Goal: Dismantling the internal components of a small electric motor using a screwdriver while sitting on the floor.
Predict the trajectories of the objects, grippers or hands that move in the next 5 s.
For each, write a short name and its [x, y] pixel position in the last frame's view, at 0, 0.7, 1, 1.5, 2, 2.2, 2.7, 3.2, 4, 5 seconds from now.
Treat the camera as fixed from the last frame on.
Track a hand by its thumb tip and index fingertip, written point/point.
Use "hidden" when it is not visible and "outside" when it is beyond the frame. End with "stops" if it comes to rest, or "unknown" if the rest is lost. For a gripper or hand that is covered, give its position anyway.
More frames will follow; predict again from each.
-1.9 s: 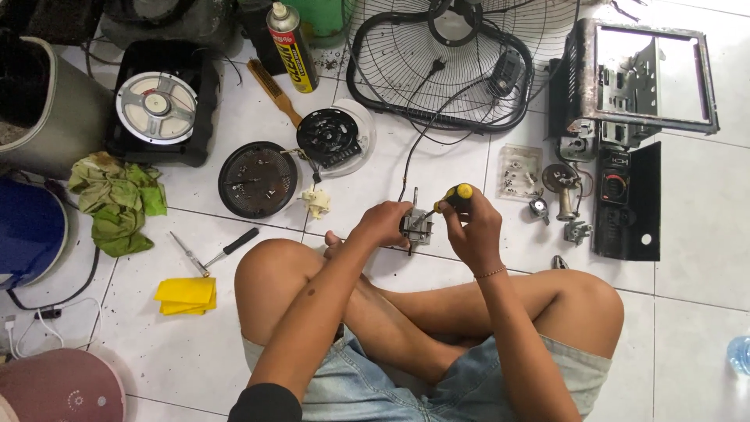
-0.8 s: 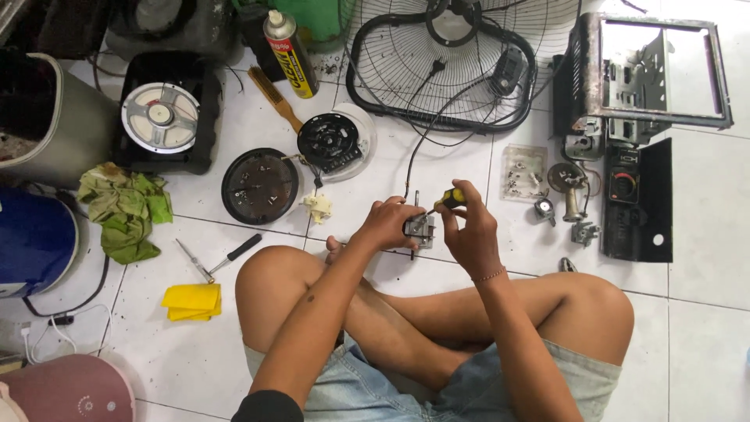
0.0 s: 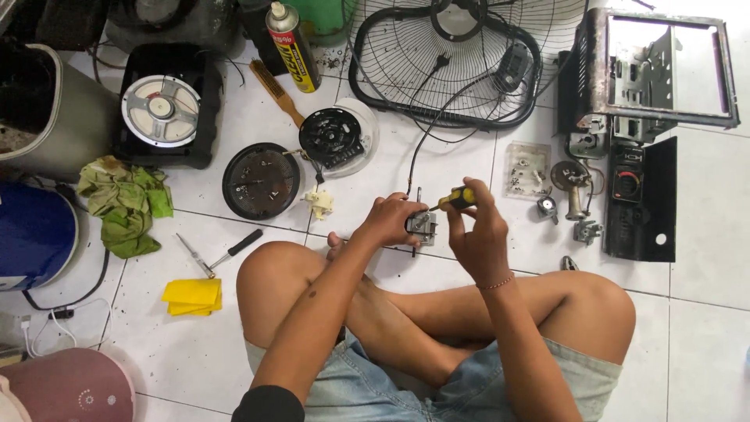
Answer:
yellow and black screwdriver: [452, 200] [438, 204] [433, 206] [434, 202] [444, 204] [439, 204] [451, 210] [443, 208] [448, 197] [445, 210]
left hand: [416, 246]/[425, 209] [417, 247]/[425, 210] [413, 249]/[425, 212] [414, 249]/[427, 213] [419, 249]/[428, 210] [418, 252]/[429, 212] [418, 252]/[429, 212] [416, 254]/[427, 212] [416, 252]/[427, 215] [432, 231]/[429, 229]
right hand: [442, 205]/[466, 176] [439, 206]/[436, 182] [436, 207]/[427, 186] [435, 207]/[429, 181] [434, 202]/[452, 178] [437, 199]/[444, 172] [453, 195]/[450, 195] [441, 202]/[441, 208] [452, 188]/[458, 180] [467, 199]/[469, 185]

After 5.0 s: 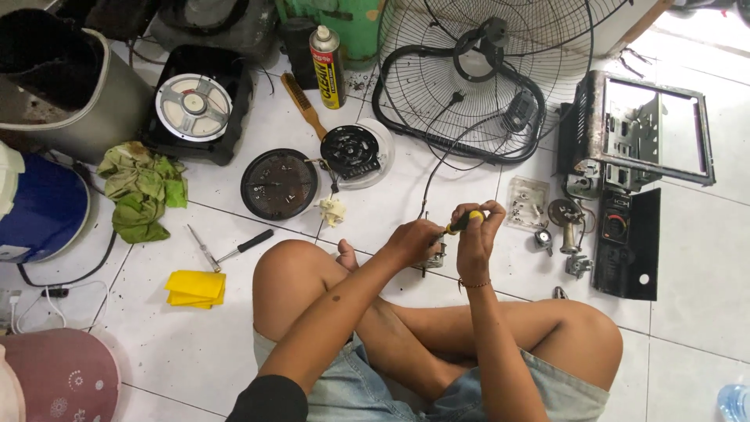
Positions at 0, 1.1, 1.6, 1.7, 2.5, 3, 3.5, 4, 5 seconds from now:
left hand: [436, 247]/[434, 244] [447, 242]/[439, 246] [447, 241]/[442, 247] [448, 242]/[441, 247] [445, 240]/[440, 248] [445, 244]/[439, 249] [445, 258]/[439, 251] [439, 284]/[440, 252] [443, 277]/[441, 244]
right hand: [480, 215]/[481, 204] [476, 213]/[470, 212] [540, 280]/[557, 289] [534, 279]/[552, 291] [534, 254]/[546, 269] [475, 214]/[481, 208] [491, 215]/[479, 218] [473, 208]/[473, 215] [484, 214]/[468, 207]

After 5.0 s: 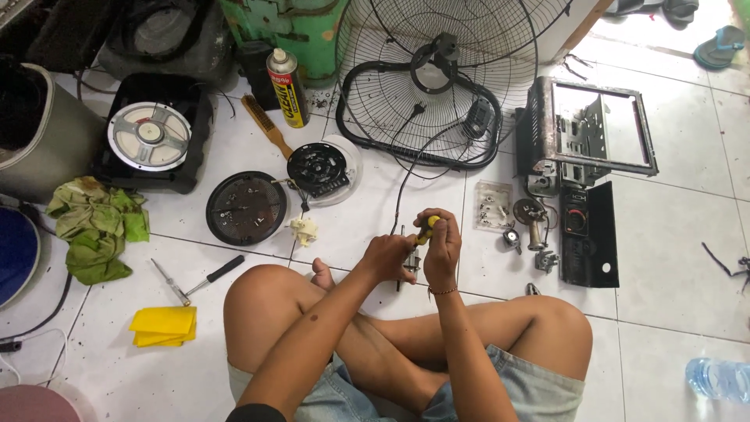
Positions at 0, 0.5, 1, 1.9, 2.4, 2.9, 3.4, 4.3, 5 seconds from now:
right hand: [444, 218]/[429, 213] [450, 221]/[436, 216] [435, 224]/[440, 221] [451, 220]/[434, 218] [456, 220]/[447, 210] [444, 217]/[443, 213] [450, 212]/[429, 208] [471, 216]/[445, 210] [462, 211]/[443, 206]

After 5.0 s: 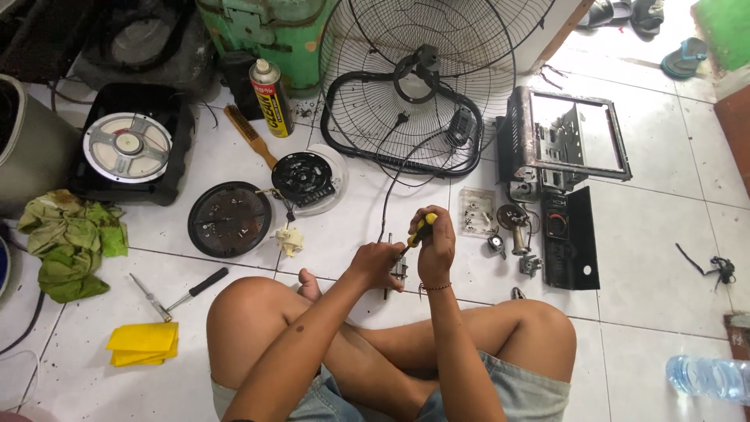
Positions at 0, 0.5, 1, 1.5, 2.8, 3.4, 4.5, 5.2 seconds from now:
right hand: [444, 215]/[426, 211] [434, 222]/[436, 215] [433, 221]/[423, 219] [442, 223]/[423, 218] [427, 224]/[431, 221] [439, 221]/[428, 215] [443, 221]/[422, 215] [432, 219]/[423, 215]

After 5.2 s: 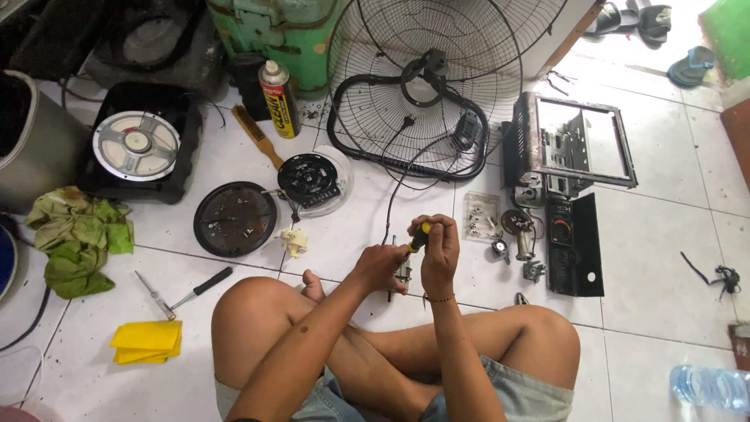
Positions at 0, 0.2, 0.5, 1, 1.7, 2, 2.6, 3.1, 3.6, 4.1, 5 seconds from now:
yellow and black screwdriver: [418, 240] [423, 243] [424, 243] [424, 240] [425, 239] [425, 244] [423, 244] [421, 246] [427, 245] [423, 248] [430, 256]
left hand: [401, 294]/[401, 259] [401, 293]/[403, 259] [402, 294]/[403, 260] [401, 293]/[404, 258] [401, 294]/[404, 259] [401, 295]/[403, 263] [401, 297]/[404, 263] [404, 294]/[402, 262] [403, 277]/[400, 265] [397, 265]/[393, 268] [394, 267]/[391, 268]
right hand: [439, 223]/[430, 220] [429, 228]/[438, 225] [440, 226]/[443, 218] [439, 224]/[432, 219] [446, 222]/[432, 216] [445, 227]/[440, 222] [445, 224]/[446, 219] [442, 227]/[433, 224] [452, 231]/[432, 222] [429, 237]/[433, 231] [457, 243]/[452, 240]

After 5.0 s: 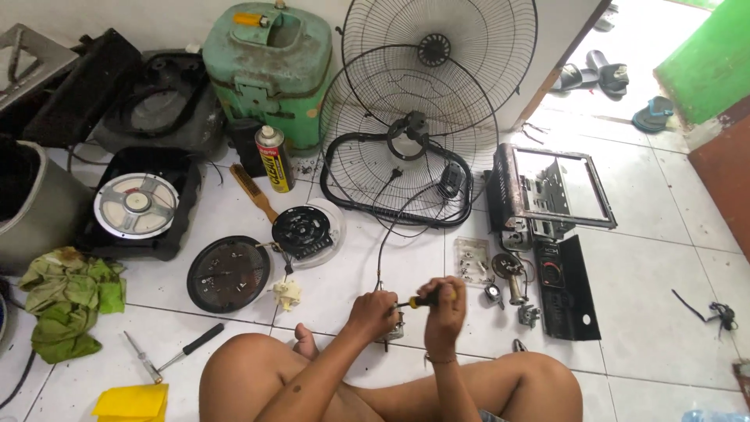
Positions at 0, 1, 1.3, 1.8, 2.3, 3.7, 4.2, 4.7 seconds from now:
yellow and black screwdriver: [421, 300] [410, 314] [426, 310] [414, 311] [423, 307] [441, 297] [431, 312] [398, 291]
small metal electric motor: [390, 327] [385, 323] [383, 321] [372, 320] [372, 320] [372, 320] [381, 311] [380, 312]
left hand: [388, 312]/[385, 314] [393, 309]/[394, 308] [407, 324]/[400, 287] [396, 306]/[395, 296] [314, 243]/[318, 239] [266, 250]/[267, 243] [375, 332]/[388, 293] [370, 319]/[368, 306]
right hand: [445, 286]/[440, 284] [397, 314]/[396, 311] [411, 305]/[414, 304] [403, 303]/[403, 303] [409, 298]/[411, 292] [425, 292]/[434, 280] [453, 283]/[440, 304] [412, 261]/[402, 287]

